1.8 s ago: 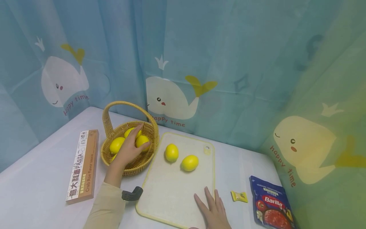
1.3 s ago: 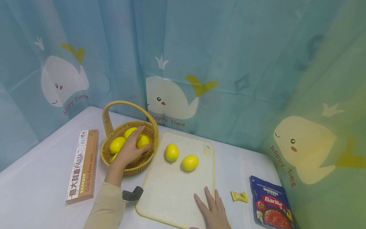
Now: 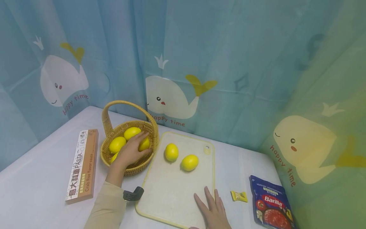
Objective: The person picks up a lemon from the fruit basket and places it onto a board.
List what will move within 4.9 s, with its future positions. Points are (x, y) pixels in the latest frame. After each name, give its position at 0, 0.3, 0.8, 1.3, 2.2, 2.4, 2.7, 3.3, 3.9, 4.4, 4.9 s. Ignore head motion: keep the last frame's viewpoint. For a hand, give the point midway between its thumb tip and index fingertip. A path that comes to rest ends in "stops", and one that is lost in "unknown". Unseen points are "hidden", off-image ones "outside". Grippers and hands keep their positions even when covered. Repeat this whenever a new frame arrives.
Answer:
yellow lemon: (144, 144) (144, 144) (143, 145) (143, 147) (145, 152) (145, 152) (145, 151) (145, 151) (143, 149) (142, 150) (144, 155)
left hand: (157, 141) (156, 142) (155, 144) (153, 145) (154, 151) (155, 151) (154, 151) (155, 150) (153, 149) (153, 149) (154, 155)

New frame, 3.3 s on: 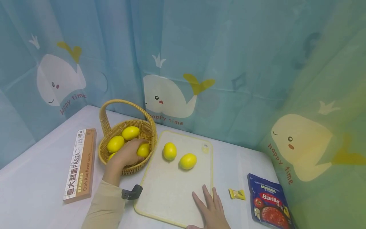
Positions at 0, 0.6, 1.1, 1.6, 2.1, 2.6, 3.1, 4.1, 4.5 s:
yellow lemon: (143, 150) (141, 148) (140, 149) (142, 154) (151, 160) (161, 166) (164, 167) stops
left hand: (153, 149) (152, 148) (151, 148) (152, 154) (161, 161) (170, 166) (173, 168) stops

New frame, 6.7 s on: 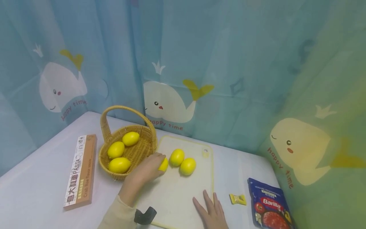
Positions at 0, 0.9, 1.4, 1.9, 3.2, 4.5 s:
left hand: (171, 164) (149, 153) (131, 152) (129, 151) (131, 152) (135, 165)

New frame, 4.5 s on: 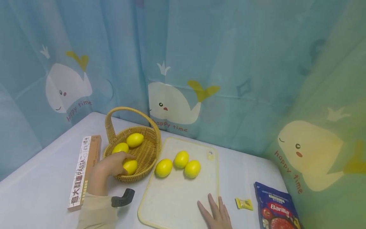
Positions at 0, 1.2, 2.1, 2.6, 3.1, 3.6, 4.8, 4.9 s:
yellow lemon: (129, 167) (135, 162) (174, 177) (179, 183) (179, 183) (175, 183) stops
yellow lemon: (120, 149) (120, 149) (120, 149) (120, 149) (120, 149) (120, 149) (127, 153) (128, 154)
left hand: (139, 166) (146, 161) (182, 177) (187, 184) (187, 183) (165, 164) (140, 153) (140, 153)

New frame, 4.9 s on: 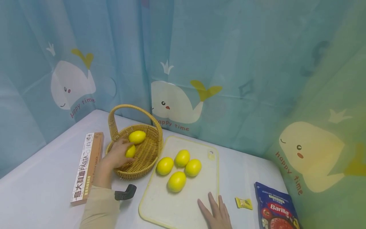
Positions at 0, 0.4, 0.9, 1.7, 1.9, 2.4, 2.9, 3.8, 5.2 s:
yellow lemon: (130, 151) (133, 153) (134, 155) (169, 170) (189, 185) (195, 195) (195, 195) (190, 190) (190, 190)
yellow lemon: (137, 137) (137, 137) (137, 137) (137, 137) (137, 137) (137, 137) (137, 137) (137, 139) (139, 148)
left hand: (141, 151) (143, 153) (144, 155) (179, 171) (198, 185) (204, 198) (205, 194) (150, 141) (149, 148)

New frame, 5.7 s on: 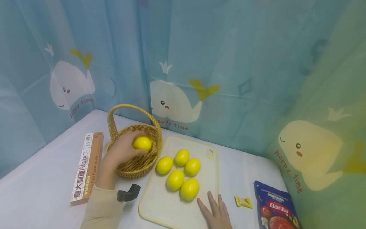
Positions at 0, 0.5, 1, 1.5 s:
yellow lemon: (142, 144) (166, 167) (161, 183) (163, 182)
left hand: (153, 144) (175, 168) (169, 183) (172, 180)

